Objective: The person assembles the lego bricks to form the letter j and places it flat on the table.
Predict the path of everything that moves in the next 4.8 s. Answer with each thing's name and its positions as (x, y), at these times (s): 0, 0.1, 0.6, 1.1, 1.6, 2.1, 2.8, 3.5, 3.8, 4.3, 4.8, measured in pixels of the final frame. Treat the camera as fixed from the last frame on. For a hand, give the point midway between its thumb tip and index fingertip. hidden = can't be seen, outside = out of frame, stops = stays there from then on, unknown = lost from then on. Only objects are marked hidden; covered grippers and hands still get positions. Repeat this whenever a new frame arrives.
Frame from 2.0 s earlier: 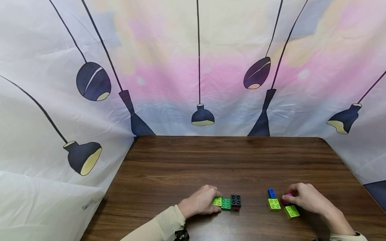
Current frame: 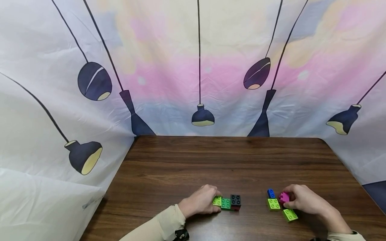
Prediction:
pink square lego brick: (284, 198) (284, 198) (284, 197) (281, 191) (258, 184) (246, 186) (239, 188) (234, 194) stops
right hand: (279, 202) (278, 202) (277, 201) (273, 196) (250, 187) (238, 188) (233, 191) (228, 197) (226, 199) stops

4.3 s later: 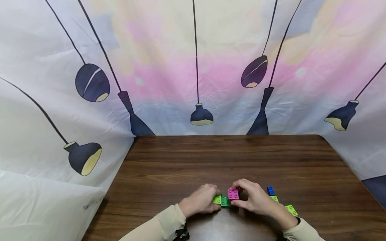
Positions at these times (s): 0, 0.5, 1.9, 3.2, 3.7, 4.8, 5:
right hand: (227, 198) (228, 198) (229, 199) (230, 201) (229, 200) (234, 196) (241, 191)

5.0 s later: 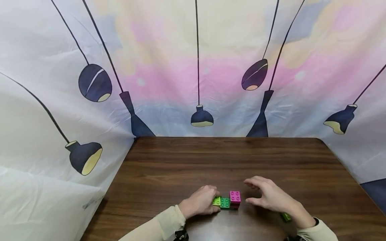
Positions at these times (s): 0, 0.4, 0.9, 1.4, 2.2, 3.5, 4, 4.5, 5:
small blue lego brick: (270, 193) (270, 193) (270, 193) (270, 193) (269, 192) (268, 192) (264, 191) (261, 190) (257, 191)
right hand: (240, 192) (251, 192) (258, 195) (260, 197) (260, 194) (260, 196) (257, 193) (253, 192) (248, 194)

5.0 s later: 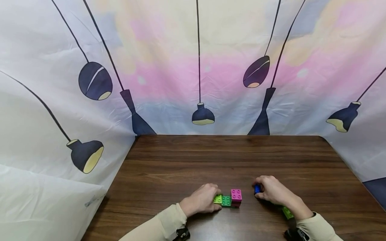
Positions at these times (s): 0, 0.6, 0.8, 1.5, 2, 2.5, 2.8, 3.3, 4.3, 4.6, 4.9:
lime green square lego brick: hidden hidden hidden (277, 198) (279, 199) (279, 199) (276, 198) (268, 190) (245, 183) (240, 187) (238, 191)
right hand: (249, 192) (249, 192) (252, 191) (261, 199) (268, 202) (272, 201) (270, 200) (260, 190) (236, 186) (231, 189) (229, 193)

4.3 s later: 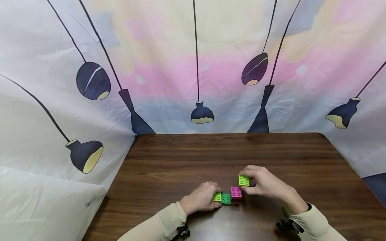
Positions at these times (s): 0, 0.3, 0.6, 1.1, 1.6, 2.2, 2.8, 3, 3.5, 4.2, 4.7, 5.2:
lime green square lego brick: (244, 181) (239, 185) (237, 189) stops
right hand: (236, 184) (231, 188) (228, 191) (228, 193) (227, 194) (227, 193) (226, 194) (226, 193) (226, 195) (226, 194) (229, 194) (244, 191)

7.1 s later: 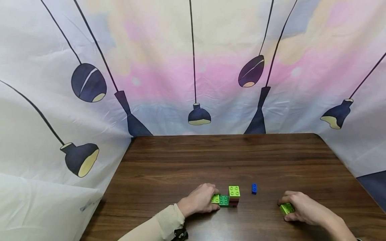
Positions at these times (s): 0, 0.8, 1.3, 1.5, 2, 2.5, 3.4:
lime green square lego brick: (287, 209) (271, 193) (255, 185) (252, 185) (245, 186) (239, 188) (235, 191)
right hand: (276, 215) (262, 195) (248, 189) (244, 189) (236, 189) (230, 192) (227, 194)

